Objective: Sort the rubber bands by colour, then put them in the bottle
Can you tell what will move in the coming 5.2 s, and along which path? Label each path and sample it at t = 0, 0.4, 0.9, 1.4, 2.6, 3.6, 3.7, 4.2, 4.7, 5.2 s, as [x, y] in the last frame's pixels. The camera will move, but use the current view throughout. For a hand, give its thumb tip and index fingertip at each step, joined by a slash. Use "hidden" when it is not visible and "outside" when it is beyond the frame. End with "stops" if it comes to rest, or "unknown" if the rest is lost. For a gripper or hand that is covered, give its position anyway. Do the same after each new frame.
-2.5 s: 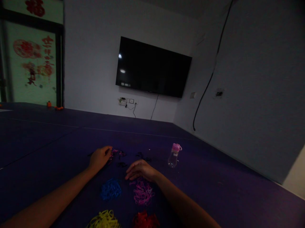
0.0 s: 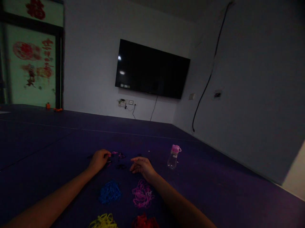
left hand: [109, 155]/[112, 157] [108, 152]/[110, 152] [107, 152]/[110, 151] [107, 150]/[109, 150] [108, 149]/[108, 152] [109, 151]/[108, 154] [112, 153]/[114, 153] [114, 157]/[117, 155] stops

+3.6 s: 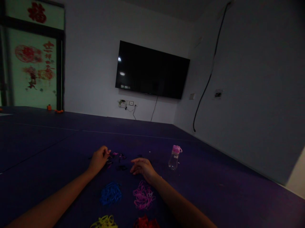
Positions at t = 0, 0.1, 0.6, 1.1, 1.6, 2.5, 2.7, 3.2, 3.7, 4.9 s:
small bunch of pink rubber bands: [109, 151] [113, 154] [113, 155] [114, 157] [114, 158] [115, 160] [115, 159] [115, 157] [139, 180] hidden
left hand: [109, 152]/[109, 155] [113, 154]/[115, 154] [115, 158]/[118, 156] [114, 159]/[118, 155] [113, 158]/[119, 157] [116, 159]/[119, 156] [115, 159]/[119, 157] [114, 157]/[120, 156] [138, 180]/[143, 187] [136, 168]/[139, 168]
right hand: [135, 162]/[132, 162] [134, 162]/[131, 162] [134, 162]/[131, 163] [134, 162]/[131, 162] [135, 162]/[131, 163] [135, 162]/[131, 162] [134, 162]/[131, 163] [135, 161]/[132, 162] [142, 158]/[139, 158] [141, 158]/[138, 158]

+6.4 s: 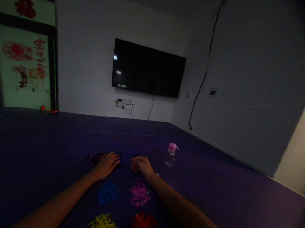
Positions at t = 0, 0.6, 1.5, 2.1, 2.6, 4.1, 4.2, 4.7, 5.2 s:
pink rubber band: hidden [118, 161] [118, 159] [118, 158] [141, 188] hidden hidden hidden hidden
left hand: [120, 161]/[121, 159] [119, 161]/[121, 160] [118, 160]/[121, 161] [118, 161]/[120, 162] [143, 190]/[144, 194] [94, 163]/[94, 162] [94, 164]/[95, 163] [95, 166]/[96, 165] [93, 169]/[96, 169]
right hand: [133, 160]/[131, 161] [133, 160]/[131, 161] [133, 160]/[131, 161] [133, 159]/[130, 161] [136, 158]/[133, 159] [138, 207]/[134, 181] [137, 203]/[134, 181] [137, 204]/[133, 182] [140, 189]/[136, 181]

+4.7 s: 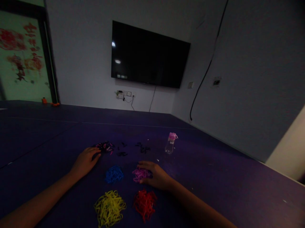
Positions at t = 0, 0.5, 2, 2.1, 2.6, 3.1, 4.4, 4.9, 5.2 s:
small bunch of pink rubber bands: hidden hidden hidden hidden hidden [111, 153] [107, 162] [113, 158] [125, 161]
left hand: [100, 154]/[102, 153] [99, 156]/[102, 156] [109, 154]/[112, 156] [109, 154]/[112, 156] [108, 154]/[108, 157] [110, 152]/[110, 157] [104, 165]/[107, 166] [109, 160]/[114, 162] [123, 163]/[127, 163]
right hand: [139, 184]/[136, 166] [142, 172]/[138, 166] [143, 172]/[137, 167] [143, 172]/[137, 167] [143, 172]/[137, 167] stops

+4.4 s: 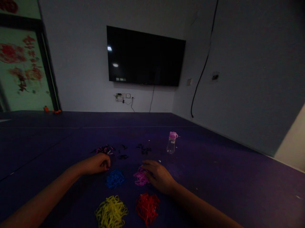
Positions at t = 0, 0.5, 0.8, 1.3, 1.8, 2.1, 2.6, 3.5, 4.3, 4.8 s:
small bunch of pink rubber bands: [108, 166] [114, 161] [126, 165] [137, 176] [138, 177] hidden hidden hidden hidden hidden
left hand: [106, 170]/[109, 171] [110, 164]/[115, 166] [124, 166]/[128, 166] [138, 182]/[137, 175] [140, 181]/[141, 173] [107, 149]/[108, 149] [95, 155]/[99, 154] [96, 155]/[102, 151] [95, 155]/[104, 150] [101, 151]/[108, 148]
right hand: [146, 174]/[140, 168] [146, 173]/[140, 167] [146, 172]/[139, 166] [143, 185]/[134, 180] [142, 183]/[137, 182] [144, 172]/[143, 173] [147, 170]/[140, 169] stops

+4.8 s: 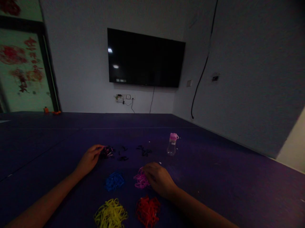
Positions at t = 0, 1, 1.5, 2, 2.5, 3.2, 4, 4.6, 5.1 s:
pink rubber band: hidden [146, 193] [146, 179] [146, 168] hidden hidden hidden hidden hidden
left hand: [100, 152]/[107, 150] [107, 150]/[109, 150] [102, 153]/[103, 155] [103, 156]/[104, 158] [104, 156]/[107, 155] [101, 155]/[103, 155] [100, 155]/[103, 156] [104, 155]/[106, 154] [102, 153]/[103, 154]
right hand: [146, 173]/[140, 173] [145, 195]/[143, 188] [145, 178]/[145, 178] [147, 166]/[146, 170] stops

